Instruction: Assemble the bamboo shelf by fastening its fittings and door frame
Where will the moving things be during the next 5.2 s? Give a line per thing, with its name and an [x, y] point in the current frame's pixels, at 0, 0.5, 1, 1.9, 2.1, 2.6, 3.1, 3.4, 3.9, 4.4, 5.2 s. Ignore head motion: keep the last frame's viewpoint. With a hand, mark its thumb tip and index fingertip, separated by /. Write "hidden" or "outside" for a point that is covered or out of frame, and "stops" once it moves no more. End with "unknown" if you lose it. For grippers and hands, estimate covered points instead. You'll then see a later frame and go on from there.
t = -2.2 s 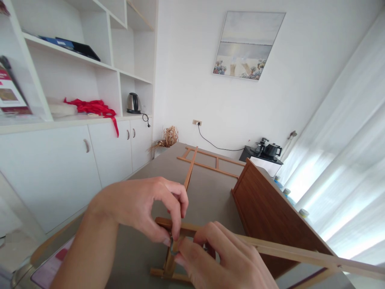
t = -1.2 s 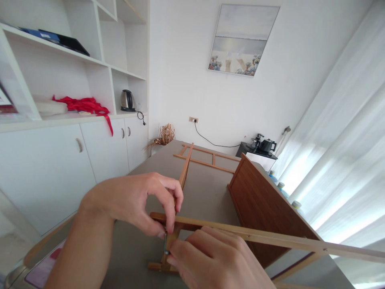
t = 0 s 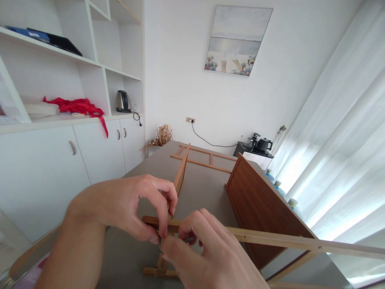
small metal hex key: [160, 245] [161, 245] [162, 246] [159, 252] [159, 251] [160, 251] [160, 250] [159, 250] [160, 253] [159, 256] hidden
left hand: [152, 247]/[162, 240] [153, 243]/[160, 240] [153, 242]/[160, 240] [153, 243]/[162, 239] [153, 243]/[162, 239] [152, 253]/[164, 240] [152, 260]/[163, 240] [153, 254]/[164, 241] [153, 246]/[163, 239] stops
right hand: [177, 237]/[178, 253] [178, 242]/[175, 256] [178, 238]/[176, 255] [175, 244]/[178, 266] [173, 245]/[175, 264] [179, 240]/[171, 254] unknown

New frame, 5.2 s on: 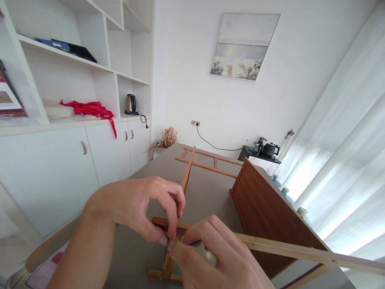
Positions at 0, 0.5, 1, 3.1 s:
small metal hex key: hidden hidden [183, 246] [167, 246]

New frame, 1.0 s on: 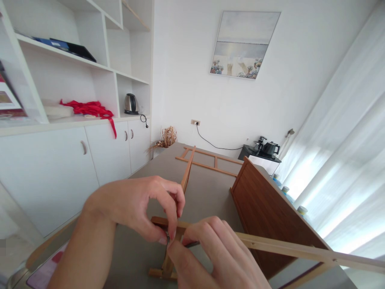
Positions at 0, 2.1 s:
small metal hex key: [183, 246] [167, 246]

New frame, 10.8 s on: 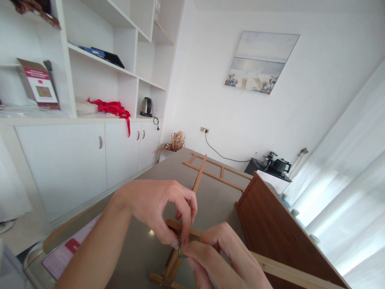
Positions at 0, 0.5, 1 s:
left hand: [175, 262]/[182, 246] [175, 261]/[183, 246] [174, 248]/[182, 245]

